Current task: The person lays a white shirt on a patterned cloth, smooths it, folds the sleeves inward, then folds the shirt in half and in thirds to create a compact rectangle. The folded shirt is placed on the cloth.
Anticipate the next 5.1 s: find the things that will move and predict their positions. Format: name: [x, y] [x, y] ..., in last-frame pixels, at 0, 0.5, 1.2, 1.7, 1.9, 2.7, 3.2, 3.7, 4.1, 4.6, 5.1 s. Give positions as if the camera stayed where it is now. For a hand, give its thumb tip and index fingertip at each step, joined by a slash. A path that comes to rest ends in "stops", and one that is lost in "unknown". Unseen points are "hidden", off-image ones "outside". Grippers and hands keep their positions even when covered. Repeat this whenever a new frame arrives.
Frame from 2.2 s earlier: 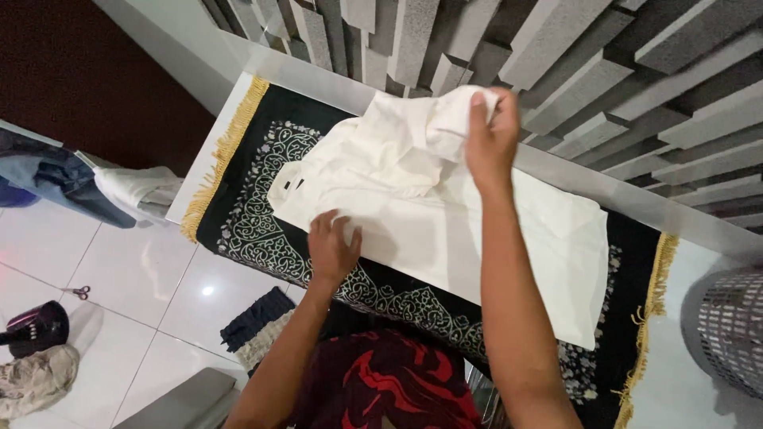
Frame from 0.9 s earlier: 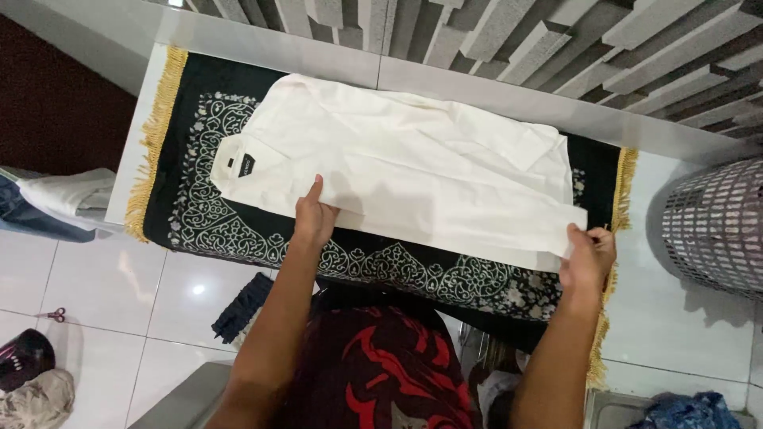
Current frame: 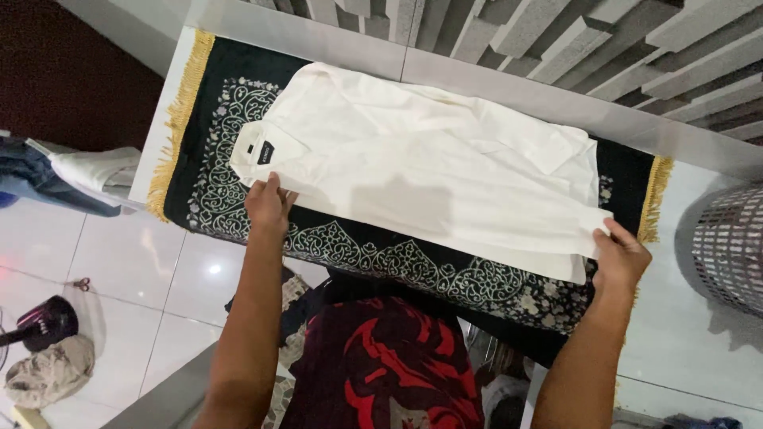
left hand: [271, 170]/[276, 182] [379, 193]/[363, 164] [326, 175]/[300, 148] [366, 157]/[385, 123] [367, 158]/[388, 129] [389, 183]/[396, 172] [403, 188]/[397, 147] [407, 186]/[384, 145] [417, 189]/[408, 156] [320, 173]/[307, 140] [400, 205]/[389, 170]
right hand: [597, 229]/[612, 220] [453, 207]/[462, 186] [534, 214]/[547, 194] [437, 160]/[446, 135] [436, 160]/[446, 144] [435, 197]/[429, 192] [477, 188]/[507, 164] [494, 206]/[517, 182] [465, 194]/[485, 172] [443, 195]/[457, 169] [414, 210]/[414, 185]

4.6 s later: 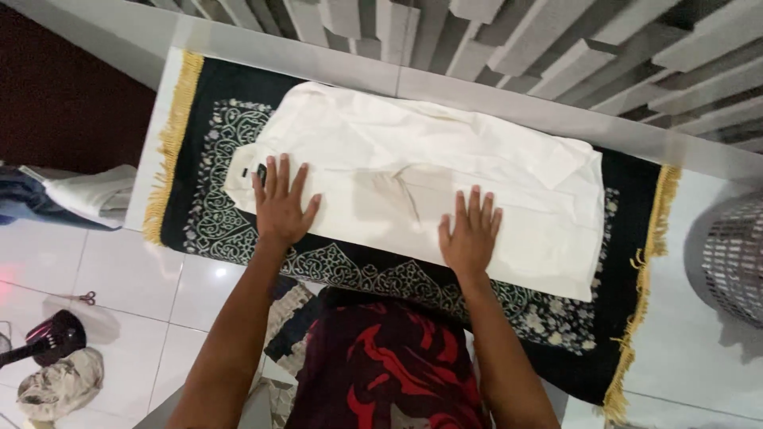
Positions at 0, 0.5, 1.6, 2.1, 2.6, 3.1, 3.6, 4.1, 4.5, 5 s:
left hand: [319, 198]/[305, 164] [401, 229]/[389, 193] [403, 238]/[384, 202] [344, 219]/[310, 185] [282, 183]/[228, 179] [417, 159]/[387, 115] [384, 155]/[394, 134] [320, 174]/[311, 168] [374, 192]/[354, 195] [291, 210]/[295, 217]
right hand: [445, 218]/[459, 192] [415, 235]/[415, 210] [518, 241]/[536, 221] [453, 238]/[456, 216] [472, 229]/[474, 212] [541, 168]/[553, 159] [491, 191]/[494, 176] [548, 173]/[548, 171] [556, 164]/[558, 164] [572, 221]/[569, 217]

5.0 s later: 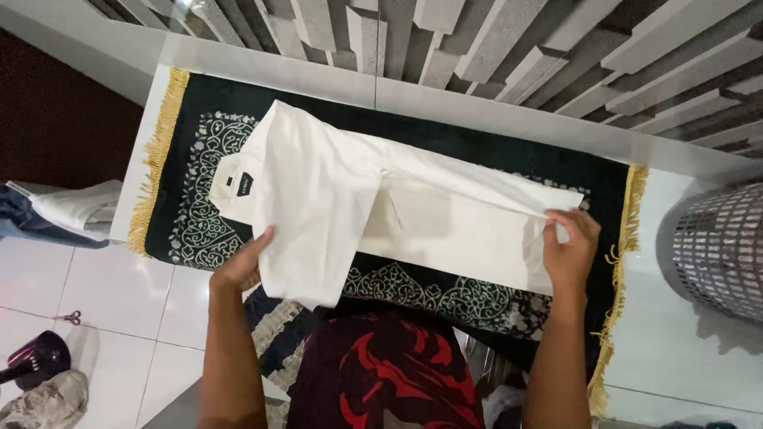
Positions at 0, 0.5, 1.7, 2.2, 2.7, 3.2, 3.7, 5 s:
left hand: [269, 229]/[276, 234] [212, 221]/[245, 215] [254, 227]/[242, 218] [267, 155]/[245, 152] [263, 157]/[266, 142] [272, 150]/[260, 137] [273, 162]/[246, 131] [358, 193]/[343, 159]
right hand: [548, 222]/[545, 218] [560, 231]/[553, 225] [539, 263]/[554, 250] [553, 230]/[585, 229] [548, 260]/[585, 251] [577, 233]/[612, 238] [578, 225]/[598, 221] [522, 216]/[546, 193]

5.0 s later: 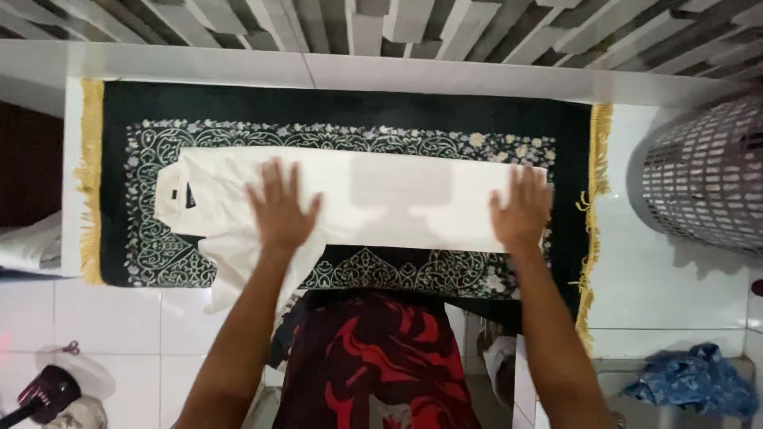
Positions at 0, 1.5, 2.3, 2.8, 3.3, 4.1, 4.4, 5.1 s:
white long-sleeved shirt: [352, 200] [351, 216] [357, 209] [366, 208] [380, 202] [363, 199] [363, 202] [352, 216]
left hand: [318, 197]/[294, 164] [235, 196]/[200, 170] [365, 204]/[359, 172] [396, 207]/[392, 171] [408, 200]/[403, 163] [304, 194]/[273, 164] [230, 249]/[203, 236] [262, 334]/[264, 327]
right hand: [493, 191]/[514, 164] [425, 210]/[432, 183] [436, 203]/[448, 175] [444, 193]/[453, 166] [560, 191]/[584, 172] [456, 188]/[471, 155] [462, 183]/[474, 150] [365, 237]/[350, 216]

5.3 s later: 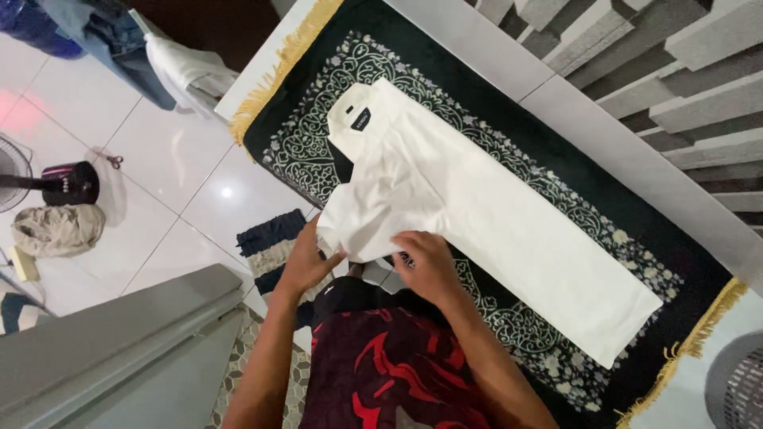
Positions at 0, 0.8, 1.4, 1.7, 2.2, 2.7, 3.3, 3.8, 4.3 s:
white long-sleeved shirt: [471, 211] [465, 211] [468, 209] [465, 209] [452, 218] [448, 214] [446, 218] [444, 214] [456, 222]
left hand: [351, 251]/[329, 212] [378, 250]/[374, 217] [392, 221]/[385, 221] [389, 203]/[400, 178] [358, 138]/[381, 116] [384, 126]/[382, 103] [401, 184]/[414, 149] [399, 245]/[416, 181] [410, 159]/[422, 127]
right hand: [395, 257]/[389, 240] [430, 219]/[419, 226] [408, 232]/[436, 192] [422, 238]/[446, 239] [583, 306]/[585, 305] [584, 313]/[587, 315] [567, 316]/[585, 312] [471, 240]/[491, 222] [395, 244]/[409, 242]

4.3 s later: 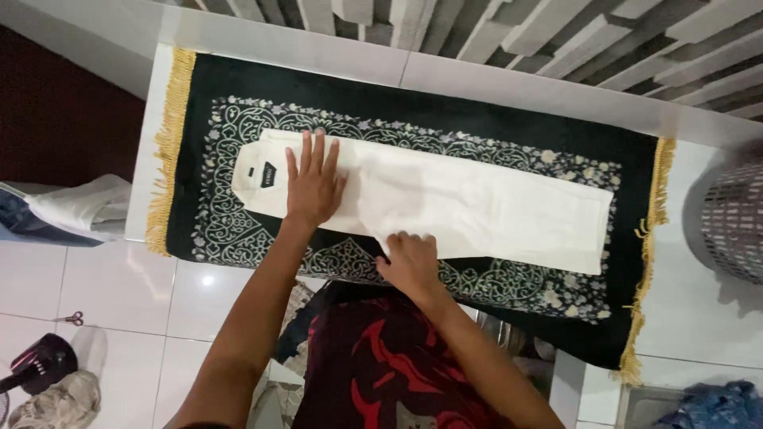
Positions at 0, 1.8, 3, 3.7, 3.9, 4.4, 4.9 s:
white long-sleeved shirt: [420, 204] [435, 198] [442, 190] [446, 194] [441, 197] [435, 194] [444, 194]
left hand: [343, 177]/[335, 142] [428, 184]/[416, 148] [408, 233]/[412, 222] [436, 209]/[447, 190] [438, 214]/[442, 180] [445, 210]/[438, 178] [459, 197]/[444, 160]
right hand: [379, 256]/[391, 247] [584, 197]/[599, 179] [586, 200]/[607, 182] [465, 218]/[467, 195] [447, 210]/[449, 182] [549, 207]/[573, 189] [519, 197]/[533, 170]

